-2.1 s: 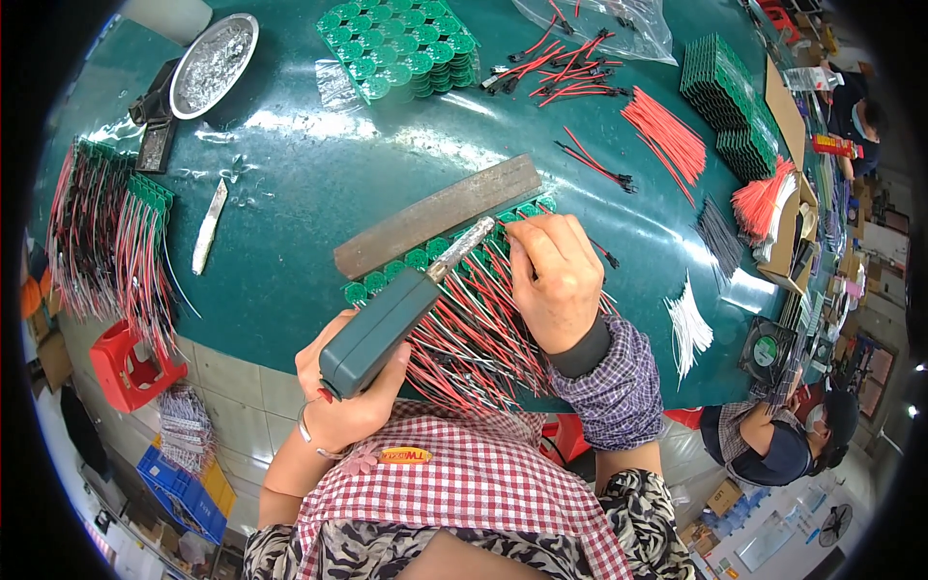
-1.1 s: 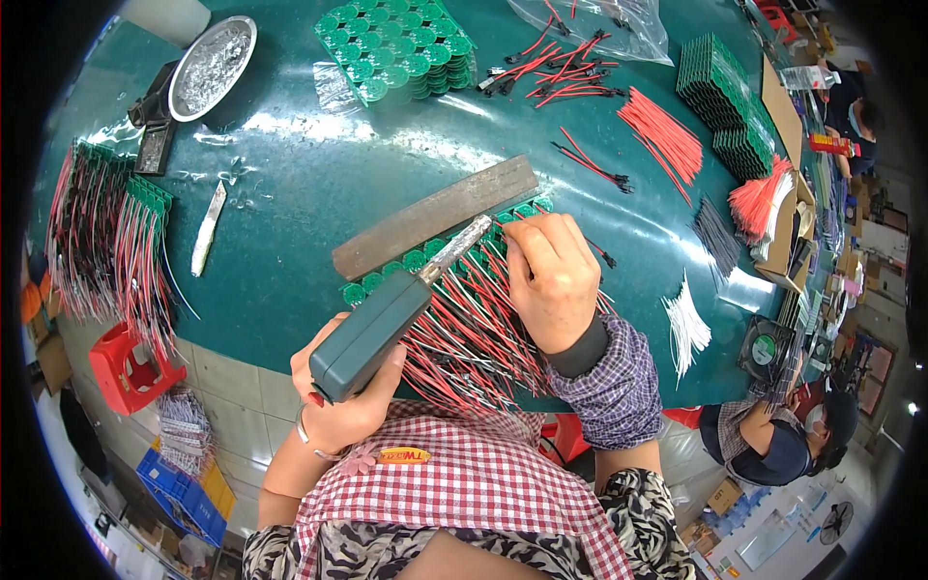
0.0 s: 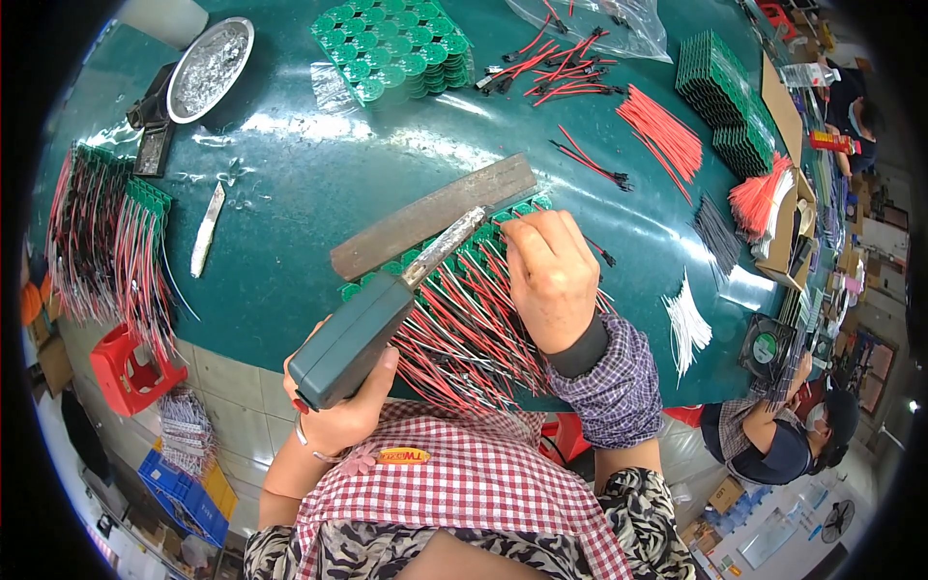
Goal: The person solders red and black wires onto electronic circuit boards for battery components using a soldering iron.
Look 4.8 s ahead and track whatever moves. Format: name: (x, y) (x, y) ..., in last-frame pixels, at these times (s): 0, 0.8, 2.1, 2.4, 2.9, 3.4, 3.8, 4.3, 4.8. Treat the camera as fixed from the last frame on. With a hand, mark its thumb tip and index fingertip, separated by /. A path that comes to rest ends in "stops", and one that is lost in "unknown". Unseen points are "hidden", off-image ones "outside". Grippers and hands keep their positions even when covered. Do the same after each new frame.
dark green soldering gun: (357, 336) (380, 327) (358, 332) (372, 330) (373, 331) (352, 333) (390, 300) hidden hidden
left hand: (387, 353)/(377, 333) (399, 350)/(392, 333) (388, 354)/(374, 336) (397, 354)/(388, 337) (395, 351)/(388, 337) (384, 348)/(374, 333) (400, 329)/(375, 304) (146, 322)/(64, 353) unknown

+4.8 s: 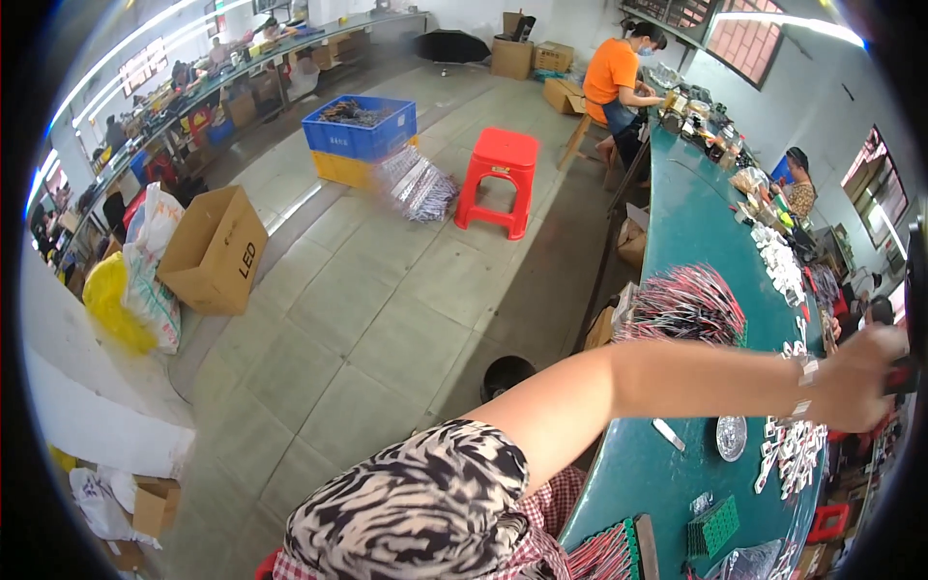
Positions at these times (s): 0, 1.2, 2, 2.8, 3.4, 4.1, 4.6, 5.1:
dark green soldering gun: hidden (705, 510) (657, 508) (618, 527) (617, 520) (609, 526) (610, 516) (610, 525)
red and black connector wire: hidden outside outside (639, 577) stops
left hand: (859, 398)/(862, 387) (684, 533)/(688, 525) (641, 531)/(653, 519) (606, 537)/(618, 533) (605, 534)/(613, 530) (598, 534)/(607, 531) (598, 530)/(608, 524) (598, 535)/(607, 532)
right hand: outside outside outside outside stops

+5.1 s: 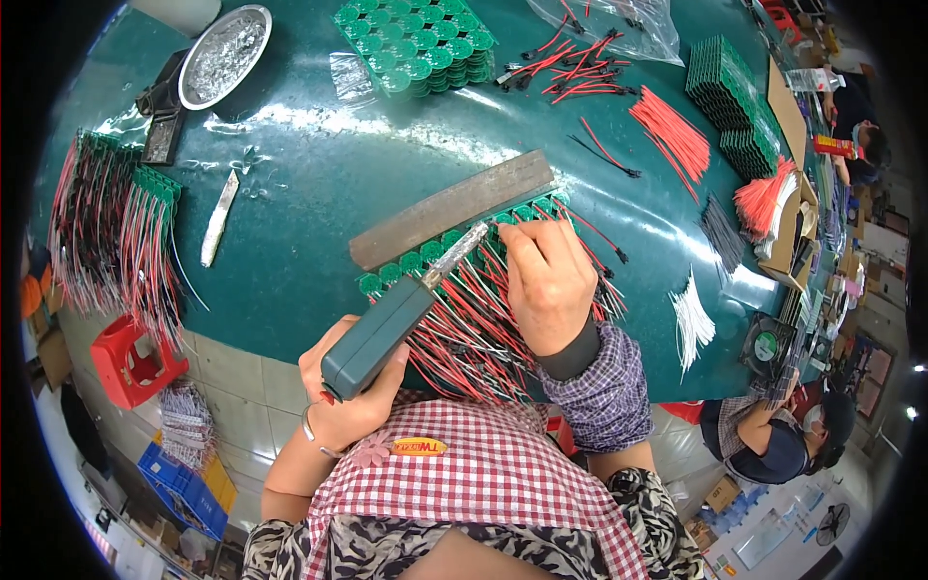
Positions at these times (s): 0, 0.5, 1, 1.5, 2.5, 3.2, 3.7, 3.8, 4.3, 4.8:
dark green soldering gun: (381, 333) (366, 332) (352, 324) (338, 326) (369, 337) (360, 344) (368, 344) (369, 344) (327, 347) (314, 324)
red and black connector wire: (605, 151) (605, 151) (594, 139) (539, 210) (482, 239) (482, 241) (482, 244) (483, 244) (485, 238) hidden
left hand: (401, 351)/(394, 339) (394, 350)/(384, 331) (388, 341)/(372, 320) (373, 346)/(355, 322) (388, 353)/(380, 342) (381, 360)/(375, 345) (389, 359)/(380, 347) (388, 360)/(380, 348) (370, 362)/(352, 333) (358, 338)/(342, 314)
right hand: (518, 252)/(508, 227) (521, 250)/(510, 225) (599, 151)/(608, 138) (564, 218)/(563, 208) (506, 250)/(498, 238) (505, 250)/(495, 238) (506, 250)/(498, 238) (506, 251)/(499, 239) (508, 249)/(501, 238) (610, 149)/(608, 132)

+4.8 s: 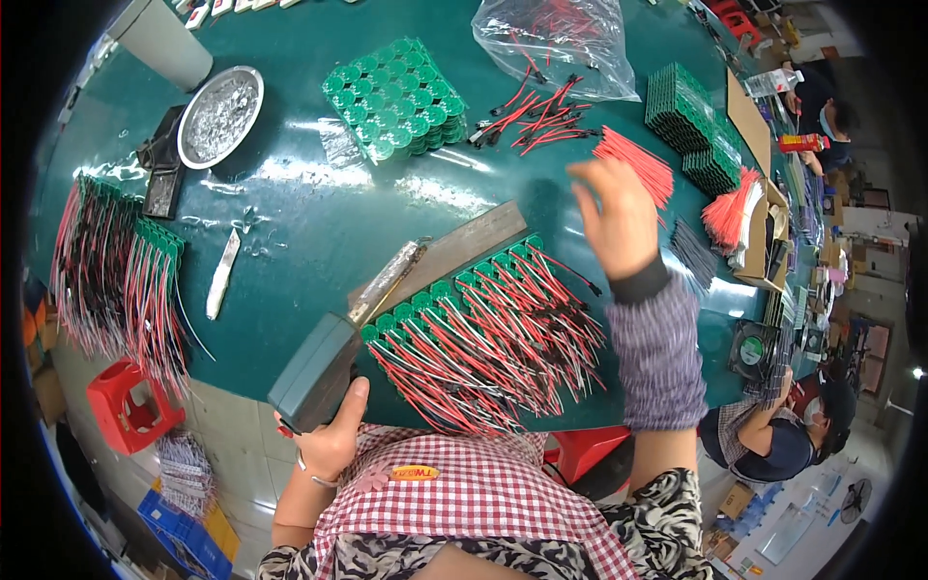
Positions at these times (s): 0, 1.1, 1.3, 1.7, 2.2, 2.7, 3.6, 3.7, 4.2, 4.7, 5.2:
dark green soldering gun: (318, 370) (318, 364) (323, 374) (333, 391) (346, 391) (347, 397) (350, 396) (351, 396) (334, 402) (315, 394) (305, 395)
red and black connector wire: hidden (540, 223) (560, 267) (453, 297) (450, 294) (450, 294) (450, 293) (450, 293) (448, 292) hidden hidden
left hand: (359, 382)/(343, 360) (356, 381)/(338, 351) (357, 389)/(341, 358) (363, 402)/(348, 382) (368, 407)/(358, 393) (368, 412)/(357, 398) (368, 410)/(359, 395) (369, 410)/(360, 396) (361, 413)/(350, 397) (351, 406)/(333, 377) (342, 406)/(318, 374)
right hand: (579, 191)/(576, 176) (542, 230)/(552, 222) (501, 287)/(499, 274) (473, 304)/(460, 292) (469, 299)/(458, 290) unknown

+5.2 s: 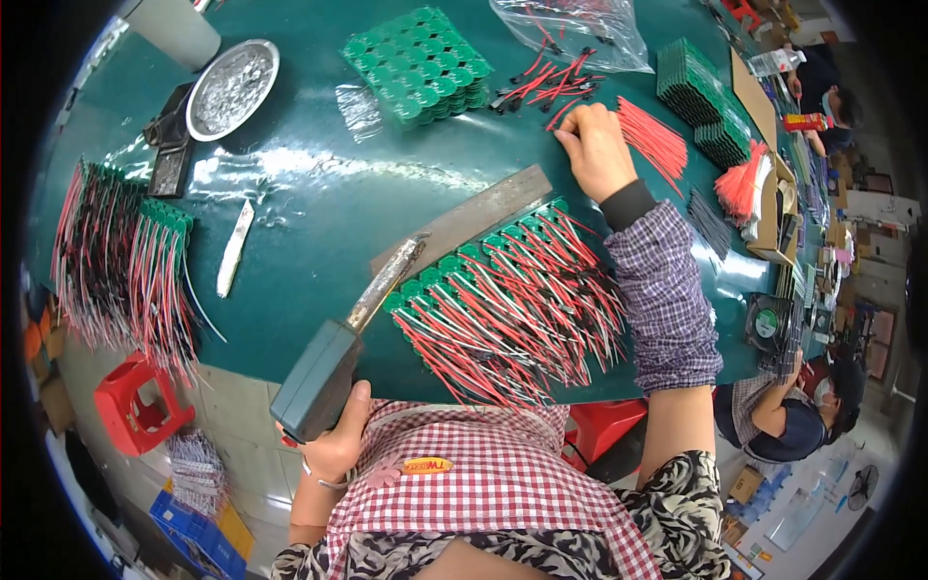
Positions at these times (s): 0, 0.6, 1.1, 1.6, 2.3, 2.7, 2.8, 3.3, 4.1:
dark green soldering gun: (320, 377) (335, 392) (358, 393) (355, 400) (352, 396) (363, 390) (364, 390) (339, 401) (320, 393)
red and black connector wire: (561, 132) (456, 276) (451, 275) (451, 275) (453, 270) (451, 269) (452, 270) (457, 265) hidden
red and black connector wire: (564, 109) (564, 109) (564, 109) (564, 109) (564, 109) (564, 109) (564, 109) (564, 109) (548, 132)
left hand: (360, 386)/(334, 354) (369, 399)/(353, 381) (378, 402)/(365, 386) (379, 406)/(368, 391) (378, 405)/(365, 388) (384, 399)/(372, 384) (384, 398)/(372, 384) (371, 405)/(358, 384) (362, 398)/(342, 367)
right hand: (561, 134)/(570, 128) (473, 279)/(465, 271) (469, 281)/(461, 268) (469, 280)/(460, 267) (468, 277)/(464, 270) (467, 272)/(464, 264) (467, 272)/(464, 264) (468, 273)/(464, 265) (552, 135)/(561, 125)

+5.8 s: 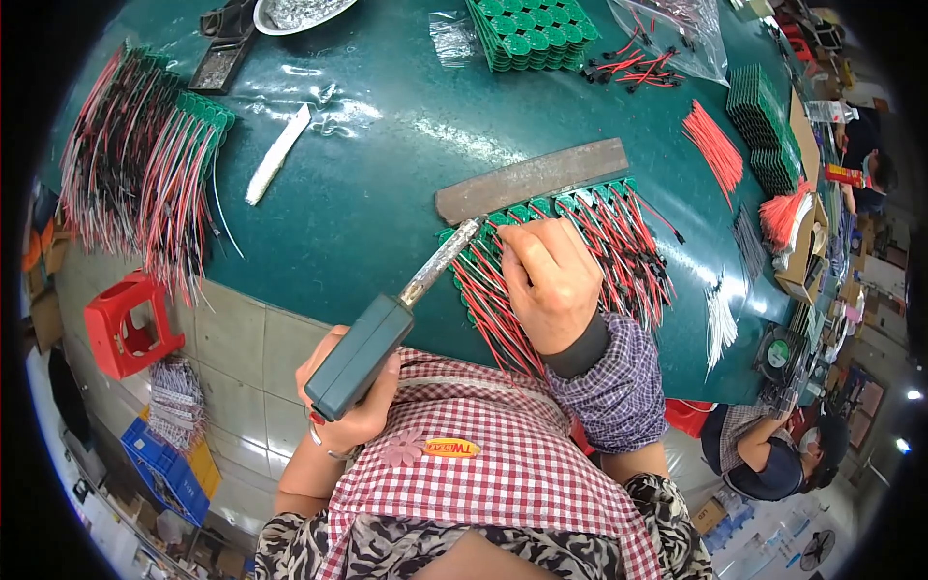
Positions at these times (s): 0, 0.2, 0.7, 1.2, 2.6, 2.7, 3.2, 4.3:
dark green soldering gun: (362, 354) (368, 347) (367, 343) (356, 328) (324, 289) (325, 290) (330, 290) (320, 298)
left hand: (389, 363)/(381, 344) (392, 360)/(385, 341) (398, 353)/(388, 339) (396, 345)/(382, 320) (376, 335)/(375, 295) (373, 337)/(373, 296) (371, 338)/(375, 301) (357, 346)/(363, 308)
right hand: (516, 246)/(509, 230) (514, 243)/(508, 228) (515, 252)/(507, 237) (508, 243)/(503, 232) (499, 236)/(498, 226) (499, 235)/(497, 225) unknown

